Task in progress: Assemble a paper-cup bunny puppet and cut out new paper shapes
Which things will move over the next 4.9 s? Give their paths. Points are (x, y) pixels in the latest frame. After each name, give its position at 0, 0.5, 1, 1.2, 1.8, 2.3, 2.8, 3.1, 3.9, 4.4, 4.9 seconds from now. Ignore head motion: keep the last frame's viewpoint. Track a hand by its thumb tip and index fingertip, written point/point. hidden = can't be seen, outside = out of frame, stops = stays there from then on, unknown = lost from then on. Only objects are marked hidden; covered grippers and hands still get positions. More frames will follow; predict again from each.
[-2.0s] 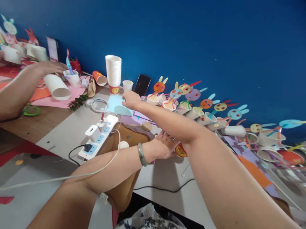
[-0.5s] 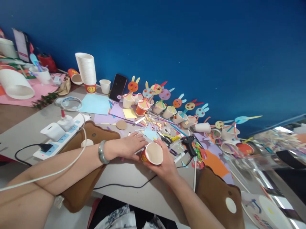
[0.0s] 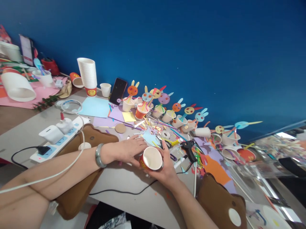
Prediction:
red paper cup: (151, 160) (151, 161) (149, 163) (148, 164) (145, 162) (145, 165) (146, 157) (148, 153) (147, 143) (146, 142) (147, 146)
left hand: (141, 167)/(147, 153) (143, 170)/(144, 155) (140, 178)/(141, 160) (140, 178)/(142, 159) (140, 178)/(150, 158) (140, 179)/(144, 161) (144, 171)/(148, 154) (145, 166)/(147, 148) (147, 154)/(146, 134) (146, 153)/(145, 133) (146, 157)/(145, 138)
right hand: (144, 168)/(160, 138) (144, 170)/(157, 139) (143, 174)/(151, 143) (142, 176)/(149, 144) (141, 173)/(141, 150) (142, 166)/(141, 159) (151, 159)/(146, 152) (147, 159)/(145, 156) (147, 162)/(143, 154) (145, 164)/(142, 158) (146, 164)/(142, 158)

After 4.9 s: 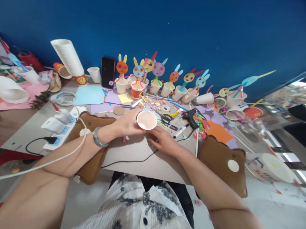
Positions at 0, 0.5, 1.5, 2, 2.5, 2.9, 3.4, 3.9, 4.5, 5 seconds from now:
red paper cup: (146, 122) (139, 105) (144, 138) (141, 139) (142, 137) (142, 130) (138, 114) stops
folded yellow paper: (125, 98) (125, 98) (125, 98) (125, 98) (122, 97) (136, 96) (159, 119) (159, 126) (158, 134) (156, 140)
left hand: (146, 131)/(144, 115) (144, 115)/(134, 99) (143, 146)/(151, 132) (142, 146)/(148, 132) (143, 146)/(148, 132) (143, 139)/(146, 125) (142, 123)/(138, 108) (150, 138)/(154, 133) (148, 141)/(152, 133) (148, 139)/(150, 135)
right hand: (149, 138)/(145, 134) (154, 133)/(152, 130) (158, 122)/(158, 123) (132, 104)/(132, 102) (126, 101)/(127, 103) (142, 93)/(142, 96) (165, 117)/(168, 119) (163, 123)/(167, 130) (164, 131)/(161, 133) (160, 137)/(161, 139)

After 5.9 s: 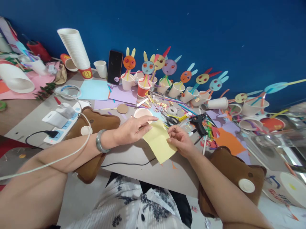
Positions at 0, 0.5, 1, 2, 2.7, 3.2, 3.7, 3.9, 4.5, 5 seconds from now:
red paper cup: (143, 115) (143, 115) (143, 115) (144, 118) (146, 112) (146, 107) (146, 116) (146, 118) (147, 122) (145, 122)
folded yellow paper: (160, 141) (156, 152) (161, 152) (156, 132) (152, 135) (152, 133) (139, 141) stops
left hand: (150, 126)/(157, 119) (152, 136)/(159, 129) (154, 128)/(153, 120) (144, 125)/(147, 103) (146, 106)/(142, 100) (142, 98)/(145, 100) (151, 122)/(145, 106) (149, 126)/(147, 109) (146, 130)/(150, 114) (150, 126)/(147, 120)
right hand: (166, 138)/(169, 135) (160, 145)/(162, 148) (162, 143)/(167, 149) (164, 130)/(170, 139) (160, 135)/(167, 141) (158, 136)/(160, 136) (152, 144)/(149, 142) stops

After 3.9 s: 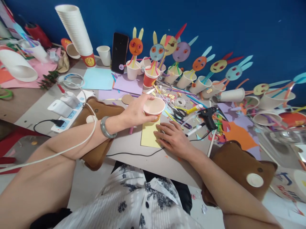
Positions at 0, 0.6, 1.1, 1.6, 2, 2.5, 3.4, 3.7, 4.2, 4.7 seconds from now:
white marker with pink tip: (132, 129) (132, 129) (132, 129) (132, 129) (132, 129) (132, 129) (132, 129) (132, 124) (133, 145) (177, 135)
pink marker cap: (131, 132) (131, 132) (131, 132) (131, 132) (131, 132) (131, 132) (131, 132) (131, 131) (136, 155) (185, 122)
left hand: (156, 117)/(154, 100) (152, 122)/(157, 105) (157, 118)/(153, 111) (151, 113)/(149, 112) (151, 114)/(149, 113) (151, 118)/(149, 117) stops
right hand: (157, 138)/(154, 135) (157, 138)/(154, 134) (158, 138)/(154, 134) (157, 138)/(154, 134) (157, 137)/(155, 134) (157, 137)/(155, 133) (152, 141)/(146, 140) (137, 127)/(133, 124) (141, 148)/(139, 148) (181, 127)/(180, 128)

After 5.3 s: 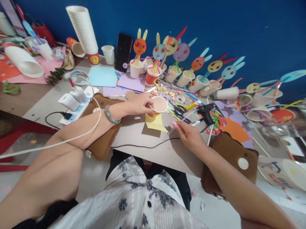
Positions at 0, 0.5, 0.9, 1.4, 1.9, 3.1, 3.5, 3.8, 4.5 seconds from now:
red paper cup: (157, 106) (157, 106) (157, 106) (157, 107) (157, 106) (154, 97) (151, 99) (151, 100) (155, 102)
white marker with pink tip: (179, 128) (179, 124) (186, 128) (184, 136) (176, 130) (153, 134) stops
pink marker cap: (175, 123) (173, 121) (166, 116) stops
left hand: (154, 112)/(151, 112) (154, 113)/(149, 111) (154, 112)/(151, 111) (154, 112)/(151, 111) (154, 112)/(151, 112) (151, 91)/(148, 96) (150, 94)/(147, 97) (152, 95)/(147, 98) (157, 99)/(149, 100)
right hand: (173, 125)/(172, 127) (171, 123)/(173, 123) (186, 128)/(176, 122) (173, 136)/(169, 126) (158, 124)/(158, 122) (150, 132)/(144, 130) stops

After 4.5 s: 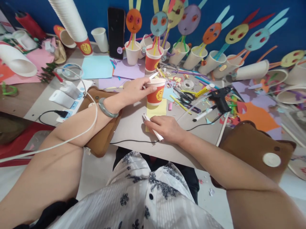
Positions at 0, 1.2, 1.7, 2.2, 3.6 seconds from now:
red paper cup: (156, 92) (159, 98) stops
left hand: (158, 87)/(149, 90) (159, 106)/(150, 104) stops
right hand: (150, 127)/(146, 124) (149, 125)/(146, 122) (155, 121)/(147, 116) (156, 124)/(145, 116) (155, 123)/(144, 114)

